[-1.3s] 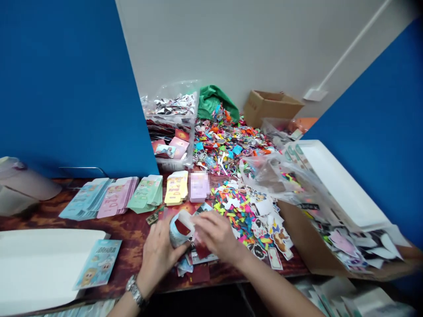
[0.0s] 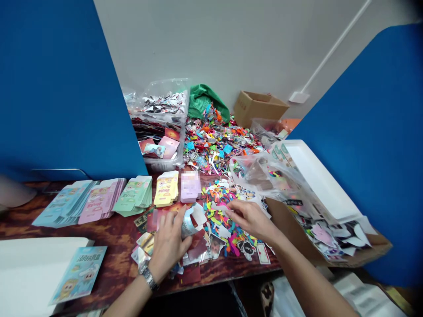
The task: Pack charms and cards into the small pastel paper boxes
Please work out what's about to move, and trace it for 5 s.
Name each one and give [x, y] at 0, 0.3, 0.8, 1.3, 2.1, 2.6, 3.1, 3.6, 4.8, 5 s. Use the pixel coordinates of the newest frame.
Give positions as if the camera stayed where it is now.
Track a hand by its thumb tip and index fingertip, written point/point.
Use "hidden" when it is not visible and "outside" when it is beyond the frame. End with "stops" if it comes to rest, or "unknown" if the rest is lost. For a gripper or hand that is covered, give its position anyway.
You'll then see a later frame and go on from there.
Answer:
light blue paper box: [192, 221] [195, 222] [190, 219] [188, 220] [180, 213] [181, 212] [180, 213] [177, 211] [176, 218] [178, 218]
small yellow charm: [223, 208] [211, 209] [192, 210] hidden hidden hidden hidden hidden hidden hidden
blue charm in clear wrapper: hidden hidden hidden hidden hidden hidden [204, 157] [200, 161] [182, 206] [183, 210]
left hand: [185, 232]/[185, 206] [189, 235]/[192, 208] [191, 229]/[184, 203] [186, 230]/[181, 204] [182, 220]/[174, 196] [183, 218]/[172, 198] [182, 220]/[171, 199] [179, 217]/[170, 197] [175, 226]/[171, 201] [176, 227]/[173, 202]
right hand: [225, 210]/[232, 218] [203, 222]/[203, 223] [210, 184]/[207, 181] [210, 165]/[208, 165] [188, 201]/[181, 197] [202, 171]/[198, 168] [207, 158]/[205, 160] [206, 158]/[206, 164] [192, 213]/[186, 216] [192, 213]/[189, 218]

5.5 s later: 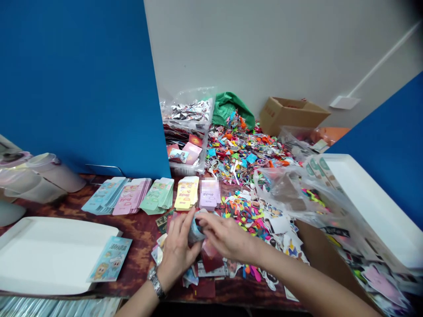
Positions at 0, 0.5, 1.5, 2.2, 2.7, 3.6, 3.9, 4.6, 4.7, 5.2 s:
light blue paper box: [196, 229] [197, 232] [191, 235] [190, 237] [188, 238] [177, 243] [176, 243] [175, 239] [175, 238] [177, 236]
blue charm in clear wrapper: hidden hidden hidden [196, 232] [194, 234] [195, 239] [192, 245] [182, 240] [183, 237] hidden
left hand: [195, 236]/[194, 210] [199, 241]/[191, 214] [197, 242]/[185, 214] [197, 242]/[182, 212] [194, 243]/[183, 218] [191, 250]/[175, 227] [190, 248]/[173, 224] [187, 242]/[177, 221] [186, 241]/[177, 221] [189, 243]/[180, 220]
right hand: [208, 230]/[195, 218] [207, 242]/[201, 230] [206, 240]/[194, 235] [207, 228]/[195, 219] [205, 230]/[199, 232] [218, 260]/[204, 249] [219, 267]/[205, 254] [197, 251]/[188, 252] [195, 249]/[189, 252] [193, 242]/[194, 250]

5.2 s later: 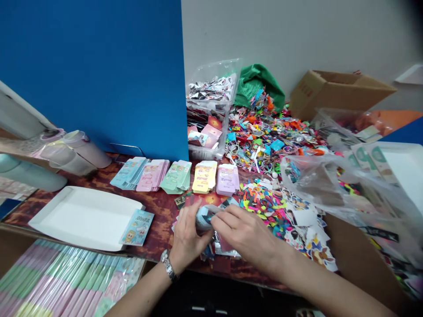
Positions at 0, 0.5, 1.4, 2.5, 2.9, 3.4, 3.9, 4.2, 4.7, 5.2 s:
light blue paper box: [205, 218] [208, 222] [209, 221] [199, 229] [150, 223] [148, 232] stops
light blue paper box: hidden hidden hidden hidden hidden [133, 168] [150, 172] [183, 198] [204, 216] [203, 218]
left hand: [210, 225]/[202, 202] [213, 228]/[206, 202] [210, 230]/[200, 199] [200, 237]/[189, 203] [156, 227]/[144, 209] [138, 167]/[120, 159] [153, 178]/[133, 163] [186, 208]/[174, 187] [208, 226]/[201, 203] [206, 225]/[196, 196]
right hand: [216, 225]/[217, 232] [229, 220]/[215, 216] [219, 219]/[212, 212] [205, 235]/[200, 211] [201, 231]/[196, 209] [206, 235]/[202, 215] [200, 221]/[193, 201] [198, 213]/[192, 196] [211, 210]/[204, 205] [212, 227]/[207, 205]

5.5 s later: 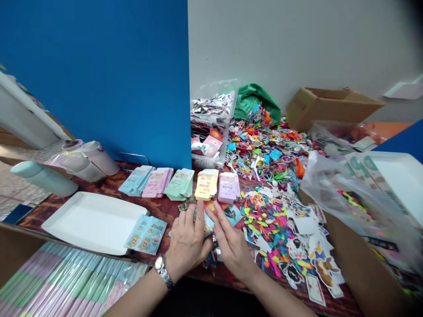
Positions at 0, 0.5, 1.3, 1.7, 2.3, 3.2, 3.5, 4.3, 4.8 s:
light blue paper box: [206, 225] [205, 226] [206, 223] [204, 231] [202, 221] [198, 217] [207, 221] [219, 223] [222, 226]
blue photo card: [232, 215] [232, 215] [232, 215] [232, 215] [229, 221] [233, 215] [223, 211] hidden hidden
left hand: [206, 231]/[201, 201] [203, 230]/[205, 202] [208, 230]/[207, 200] [216, 239]/[196, 199] [207, 232]/[198, 205] [199, 225]/[193, 208] [206, 230]/[202, 208] [218, 232]/[214, 207] [221, 235]/[218, 210]
right hand: [216, 227]/[214, 201] [211, 235]/[214, 210] [217, 227]/[212, 212] [222, 218]/[217, 213] [230, 224]/[236, 216] [242, 209]/[245, 211] [238, 210]/[236, 208] [267, 219]/[261, 212] [263, 244]/[268, 243]

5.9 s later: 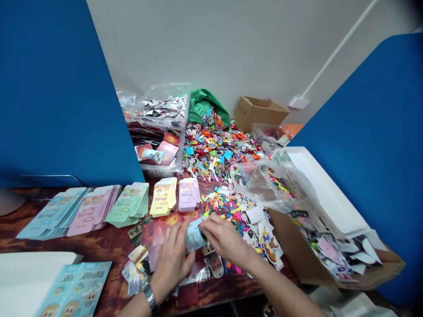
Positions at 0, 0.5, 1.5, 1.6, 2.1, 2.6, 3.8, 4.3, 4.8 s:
light blue paper box: [195, 235] [188, 225] [183, 220] [180, 224] [171, 234] [168, 240] [162, 249] [163, 248] [159, 251]
small charm in clear wrapper: hidden hidden [191, 191] [185, 208] [181, 223] hidden hidden hidden hidden
left hand: [188, 246]/[189, 219] [184, 236]/[180, 210] [184, 232]/[177, 209] [184, 234]/[175, 210] [176, 244]/[164, 211] [175, 250]/[168, 217] [170, 256]/[162, 229] [170, 255]/[157, 225] [169, 257]/[148, 229]
right hand: [204, 229]/[201, 234] [204, 201]/[201, 201] [198, 188]/[197, 190] [192, 201]/[190, 203] [186, 221]/[182, 220] [179, 232]/[180, 228] [175, 238]/[166, 226] [177, 236]/[167, 229] [170, 252]/[158, 244]

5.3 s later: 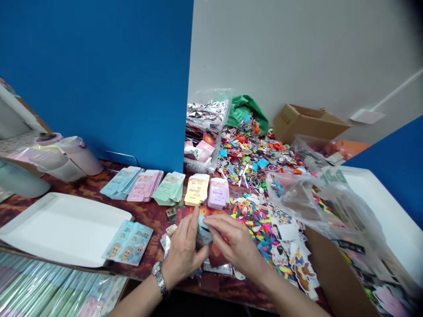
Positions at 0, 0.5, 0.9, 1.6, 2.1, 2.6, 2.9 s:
light blue paper box: [204, 231] [196, 234] [159, 239] [141, 250] stops
light blue paper box: hidden hidden hidden [127, 177] [135, 175] [190, 218] [192, 225]
left hand: [202, 240]/[197, 210] [196, 246]/[189, 210] [167, 245]/[155, 216] [136, 179]/[115, 169] [142, 183]/[121, 169] [189, 228]/[187, 208] [194, 233]/[192, 213]
right hand: [213, 230]/[202, 223] [203, 242]/[199, 219] [187, 247]/[181, 225] [188, 252]/[180, 236] [190, 238]/[181, 224] [197, 228]/[191, 217] [200, 216]/[195, 215]

